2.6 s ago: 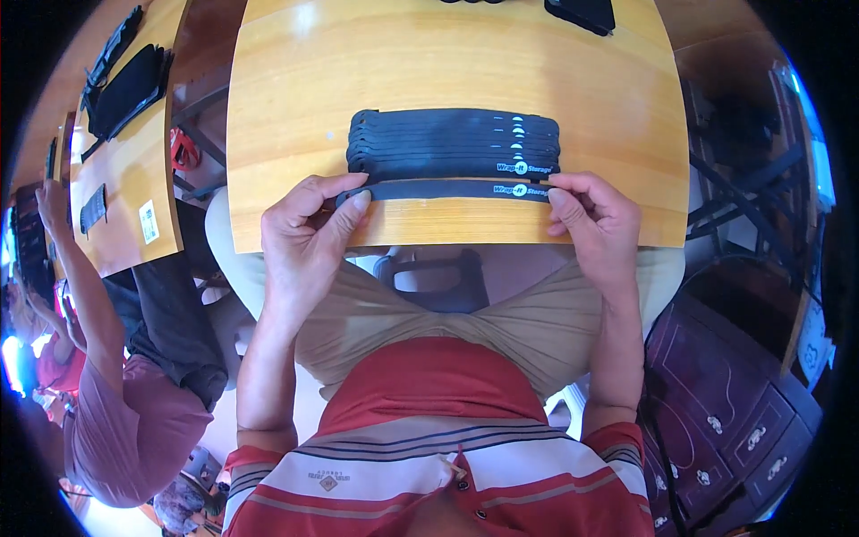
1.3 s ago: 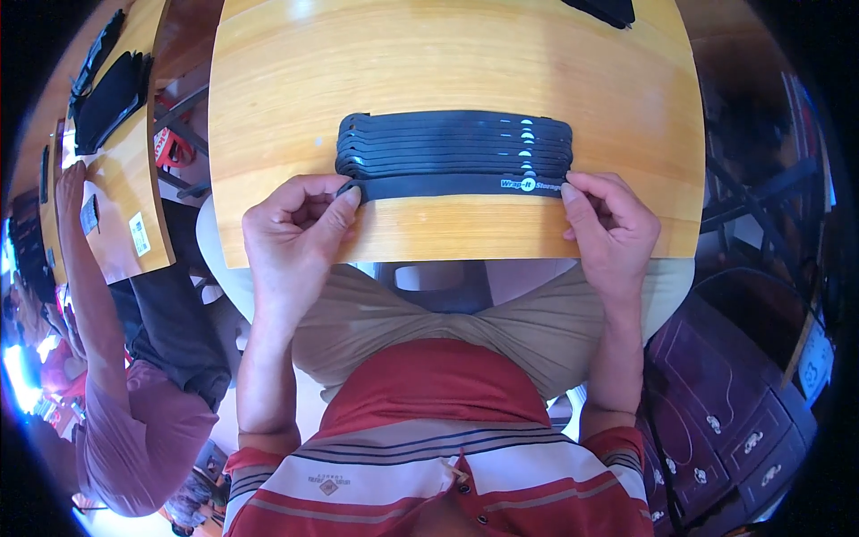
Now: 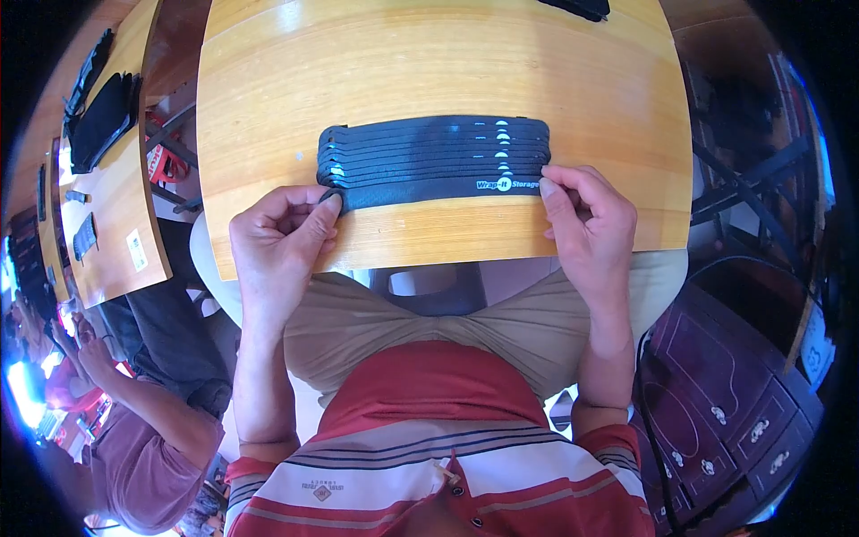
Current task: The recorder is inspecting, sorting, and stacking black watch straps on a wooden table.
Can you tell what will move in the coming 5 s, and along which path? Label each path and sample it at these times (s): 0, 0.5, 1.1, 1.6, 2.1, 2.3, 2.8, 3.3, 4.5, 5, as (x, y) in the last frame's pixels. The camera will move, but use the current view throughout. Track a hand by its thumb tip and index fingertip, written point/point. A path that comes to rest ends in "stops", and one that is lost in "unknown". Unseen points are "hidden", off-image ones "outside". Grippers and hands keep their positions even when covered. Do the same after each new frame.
fanned bunch of dark straps: (434, 152) (434, 152) (434, 152) (434, 152) (434, 152) (434, 152) (434, 152) (434, 152) (429, 147) (420, 138)
left hand: (333, 200)/(329, 195) (333, 199)/(329, 193) (331, 201)/(328, 195) (330, 201)/(326, 195) (333, 201)/(331, 197) (335, 201)/(332, 200) (336, 200)/(333, 199) (338, 194)/(326, 196) (349, 226)/(313, 171) (343, 228)/(325, 200)
right hand: (548, 185)/(546, 176) (548, 184)/(548, 176) (546, 186)/(556, 185) (545, 183)/(562, 191) (548, 184)/(565, 196) (549, 184)/(567, 196) (546, 183)/(566, 197) (545, 180)/(564, 190) (478, 184)/(505, 131) (417, 188)/(421, 102)

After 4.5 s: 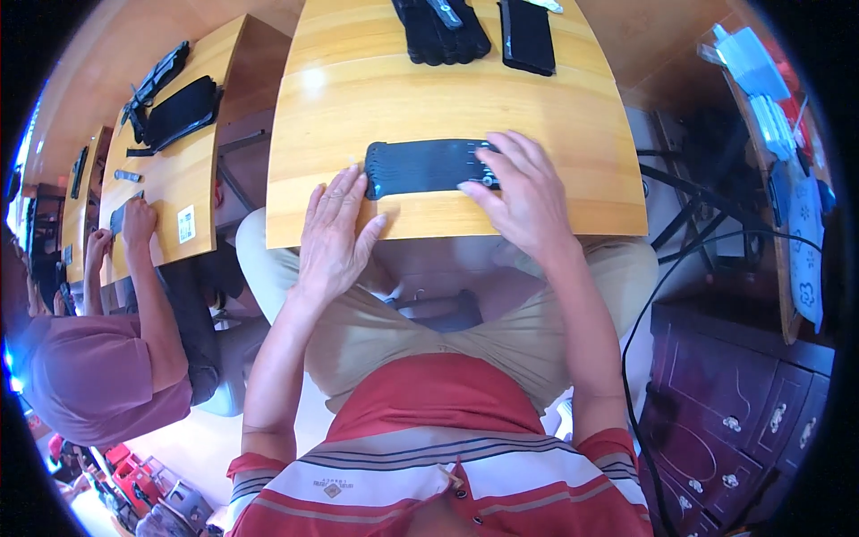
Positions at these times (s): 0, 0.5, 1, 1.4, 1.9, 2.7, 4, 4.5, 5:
fanned bunch of dark straps: (440, 165) (433, 164) (439, 165) (428, 165) (573, 140) (510, 240) (477, 146) (476, 136) (502, 106)
left hand: (380, 216)/(359, 174) (375, 217)/(365, 195) (380, 213)/(373, 196) (382, 212)/(377, 197) (384, 215)/(379, 203) (507, 283)/(514, 280) (476, 206)/(478, 194) (479, 189)/(477, 172) (492, 137)/(498, 138)
right hand: (473, 184)/(490, 150) (431, 193)/(436, 137) (428, 182)/(438, 146) (420, 182)/(411, 171) (587, 143)/(588, 124) (523, 177)/(521, 172) (545, 66)/(553, 75) (512, 111)/(504, 114) (530, 89)/(519, 92)

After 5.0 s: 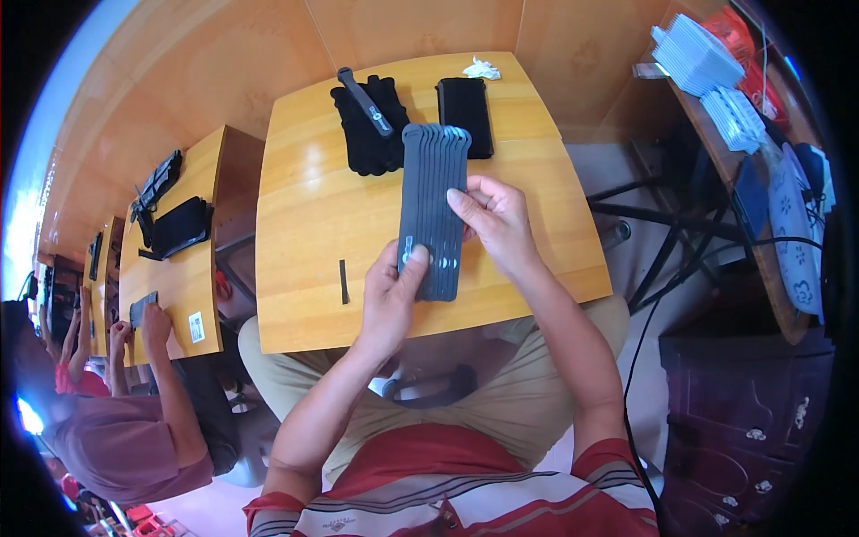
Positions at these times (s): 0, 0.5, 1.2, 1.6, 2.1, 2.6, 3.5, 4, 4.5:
fanned bunch of dark straps: (434, 211) (468, 118) (468, 112) (468, 111) (470, 106) (470, 100) (438, 102) (442, 121) (446, 204)
left hand: (421, 248)/(431, 244) (448, 137)/(449, 134) (457, 130)/(441, 131) (452, 126)/(445, 132) (457, 119)/(453, 125) (457, 108)/(446, 106) (441, 108)/(441, 108) (442, 130)/(440, 132) (446, 222)/(441, 213)
right hand: (451, 191)/(445, 194) (475, 153)/(468, 153) (479, 135)/(484, 140) (475, 136)/(480, 142) (476, 133)/(478, 136) (485, 129)/(486, 108) (480, 125)/(481, 108) (452, 143)/(457, 147) (492, 133)/(477, 165)

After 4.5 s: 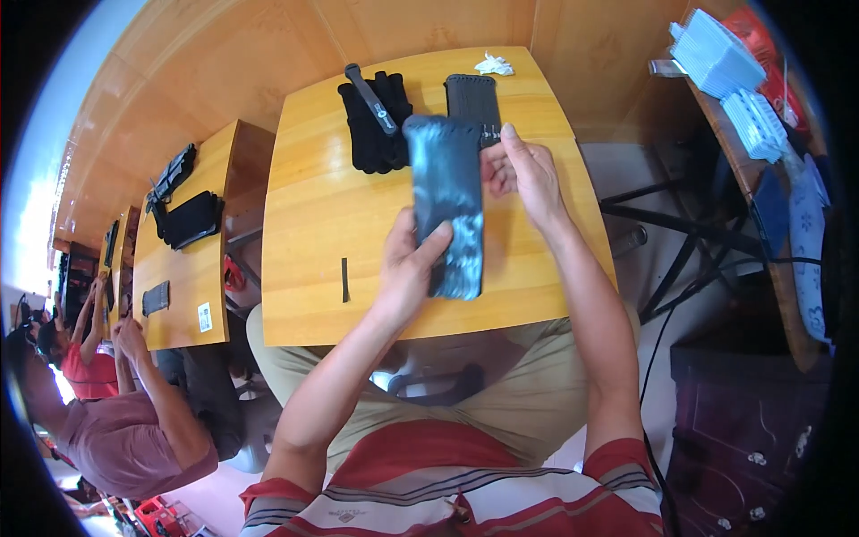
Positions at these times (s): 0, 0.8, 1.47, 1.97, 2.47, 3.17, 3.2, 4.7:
fanned bunch of dark straps: (448, 205) (391, 292) (394, 288) (400, 286) (404, 279) (415, 245) (417, 239) (432, 121)
fanned sheet of gray straps: (472, 105) (478, 114) (505, 77) (486, 119) (485, 116) (478, 121) (478, 121) hidden
left hand: (447, 224)/(443, 215) (391, 315)/(391, 297) (393, 310)/(394, 295) (398, 309)/(399, 292) (403, 303)/(404, 286) (415, 265)/(418, 252) (415, 257)/(419, 245) (421, 130)/(469, 122)
right hand: (498, 131)/(483, 164) (492, 143)/(514, 131) (525, 110)/(527, 109) (506, 139)/(506, 141) (510, 130)/(513, 132) (507, 145)/(513, 144) (507, 146)/(513, 144) unknown

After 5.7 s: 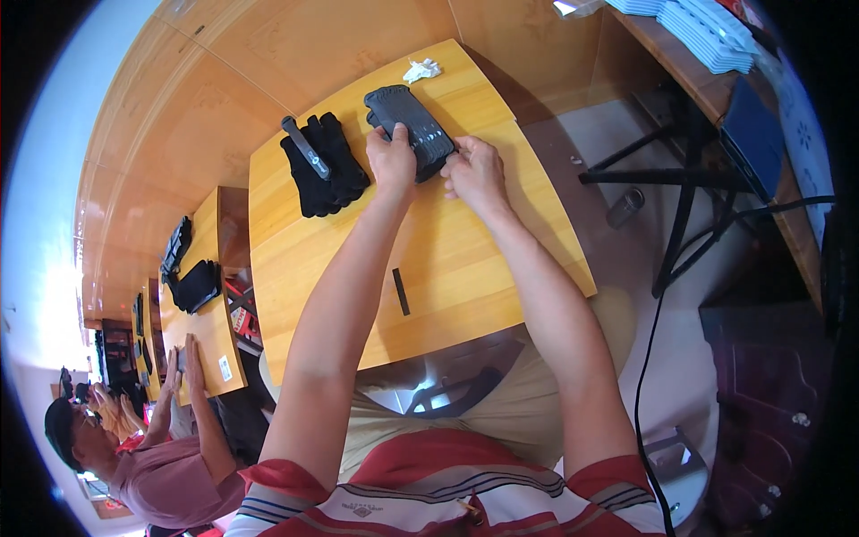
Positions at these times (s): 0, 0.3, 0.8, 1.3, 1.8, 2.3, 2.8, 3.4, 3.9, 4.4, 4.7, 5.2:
fanned bunch of dark straps: (409, 128) (407, 131) (408, 132) (409, 135) (409, 132) (412, 130) (414, 131) (420, 121) (419, 131) (405, 144) stops
narrow stack of dark straps: (306, 148) (306, 148) (306, 148) (306, 148) (306, 148) (306, 148) (306, 148) (306, 148) (306, 148) (306, 148) (309, 148) (298, 125)
left hand: (400, 125)/(388, 128) (398, 130)/(388, 137) (403, 130)/(388, 136) (403, 137)/(393, 146) (406, 139)/(380, 136) (412, 141)/(392, 139) (404, 149)/(387, 141) (417, 157)/(410, 149) (409, 158)/(402, 150) (415, 206)/(399, 187) (421, 379)/(409, 359) (399, 382)/(393, 368)
right hand: (451, 157)/(447, 149) (449, 157)/(441, 151) (451, 159)/(442, 148) (450, 161)/(444, 155) (451, 164)/(446, 158) (452, 168)/(453, 154) (436, 158)/(446, 164) (465, 134)/(465, 145) (453, 151)/(460, 156) (431, 146)/(440, 148) (342, 172)/(359, 159) (313, 121)/(324, 127)

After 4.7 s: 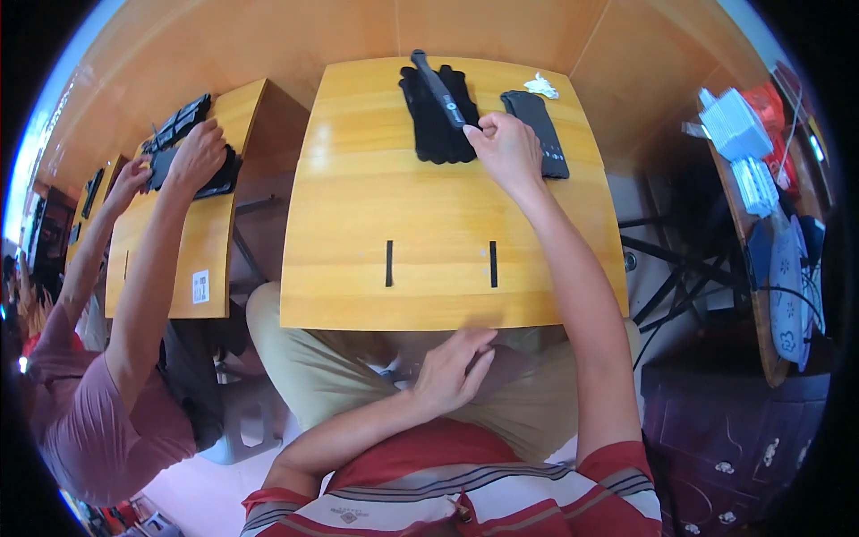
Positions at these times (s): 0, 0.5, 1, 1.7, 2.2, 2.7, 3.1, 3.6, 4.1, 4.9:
narrow stack of dark straps: (442, 91) (446, 65) (353, 245) (352, 323) (369, 339) (377, 337) (378, 333) (359, 345) (375, 336) (415, 330)
left hand: (488, 353)/(488, 330) (445, 354)/(444, 338) (389, 303)/(394, 265) (393, 379)/(380, 367) (399, 397)/(384, 377) (403, 395)/(389, 379) (403, 392)/(391, 380) (401, 412)/(382, 396) (416, 403)/(402, 390) (430, 408)/(418, 381)
right hand: (470, 132)/(485, 129) (474, 74)/(476, 84) (433, 308)/(426, 293) (413, 400)/(408, 373) (428, 402)/(419, 384) (430, 405)/(420, 389) (431, 399)/(420, 387) (427, 410)/(421, 410) (440, 401)/(433, 397) (451, 397)/(443, 400)

